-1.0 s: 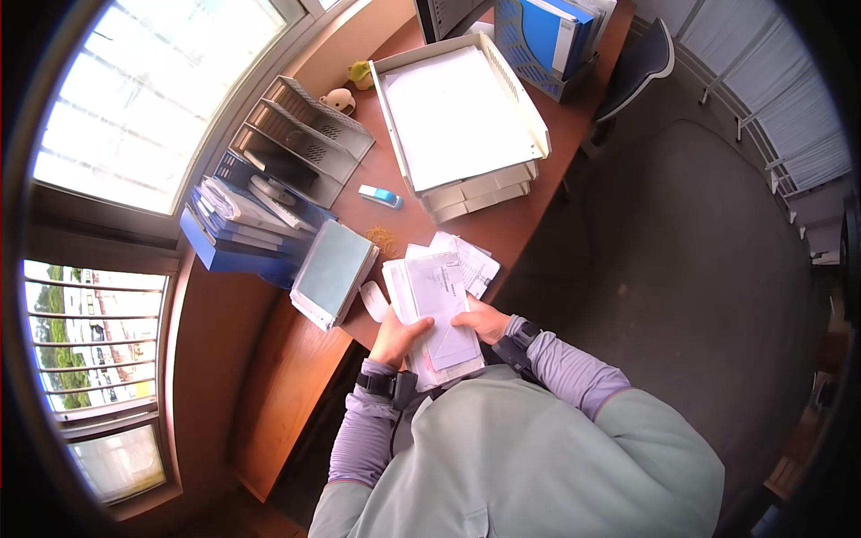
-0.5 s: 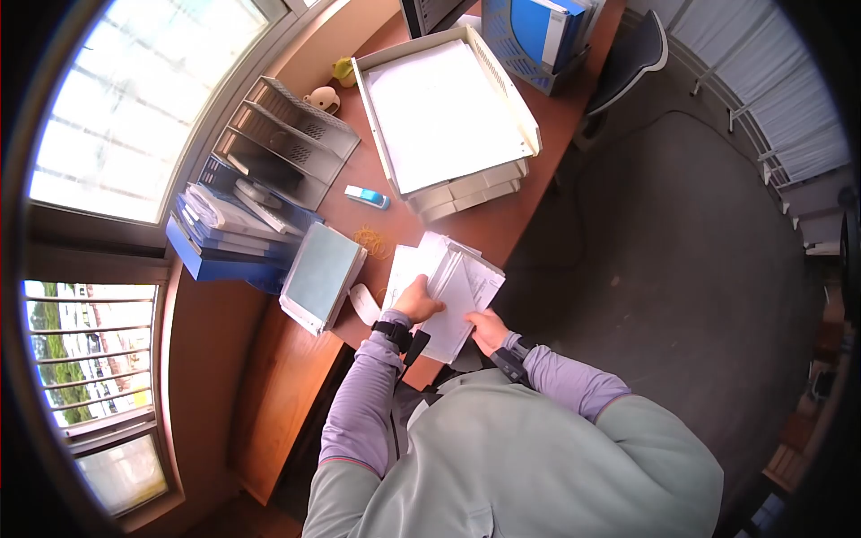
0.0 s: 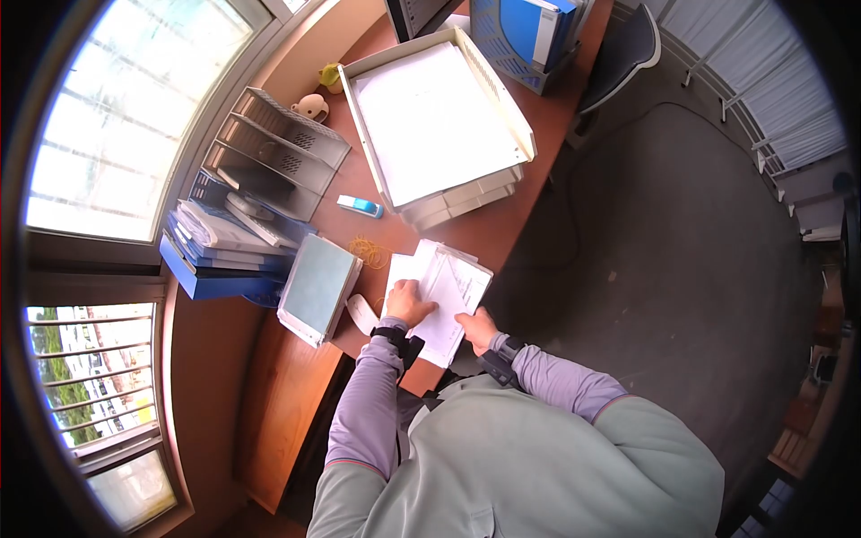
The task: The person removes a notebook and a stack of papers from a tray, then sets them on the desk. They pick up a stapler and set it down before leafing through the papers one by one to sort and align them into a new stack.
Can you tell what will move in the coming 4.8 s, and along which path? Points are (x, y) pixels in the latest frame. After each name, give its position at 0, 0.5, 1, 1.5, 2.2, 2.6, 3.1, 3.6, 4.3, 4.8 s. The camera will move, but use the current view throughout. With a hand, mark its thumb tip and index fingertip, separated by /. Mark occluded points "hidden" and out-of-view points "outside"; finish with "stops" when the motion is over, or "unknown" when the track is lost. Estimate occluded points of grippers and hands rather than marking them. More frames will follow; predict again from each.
stack of white papers: (448, 304) (452, 306) (424, 320) (404, 325) (427, 326) (451, 325) (446, 286) (450, 283) (436, 312) (465, 331)
left hand: (433, 306)/(415, 284) (434, 322)/(418, 300) (413, 331)/(396, 317) (385, 335)/(375, 312) (421, 340)/(411, 321) (443, 330)/(431, 319) (441, 320)/(429, 298) (446, 319)/(431, 305) (430, 331)/(417, 312) (451, 338)/(453, 321)
right hand: (457, 315)/(457, 311) (462, 322)/(459, 304) (442, 322)/(445, 300) (413, 333)/(422, 299) (442, 327)/(444, 306) (467, 323)/(455, 308) (448, 308)/(445, 290) (451, 310)/(447, 290) (454, 321)/(452, 306) (475, 328)/(469, 311)

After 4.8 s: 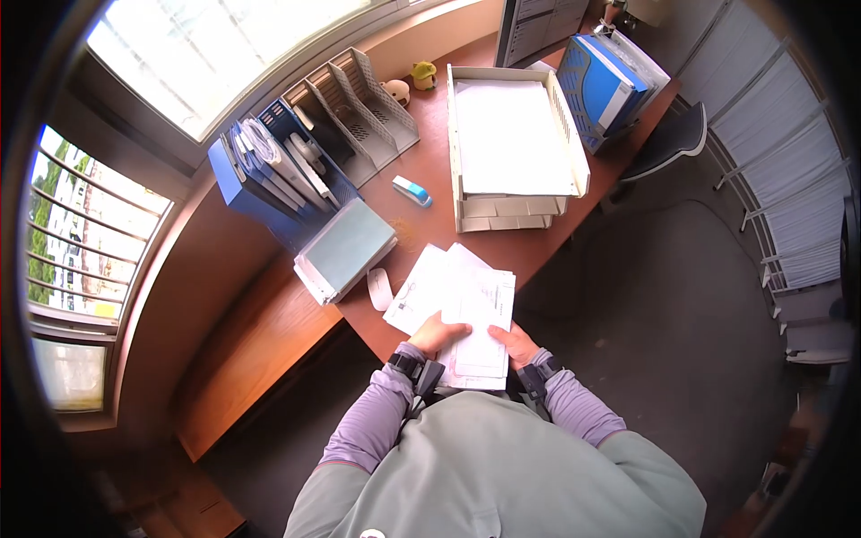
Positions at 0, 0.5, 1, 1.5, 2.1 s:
stack of white papers: (479, 327) (471, 339) (476, 369) (501, 388) (501, 349)
left hand: (468, 328)/(470, 315) (463, 340)/(469, 329) (468, 363)/(469, 355) (437, 297)/(426, 283) (418, 294)/(416, 287)
right hand: (491, 326)/(485, 313) (484, 343)/(477, 331) (485, 379)/(486, 364) (507, 400)/(511, 386) (511, 359)/(515, 344)

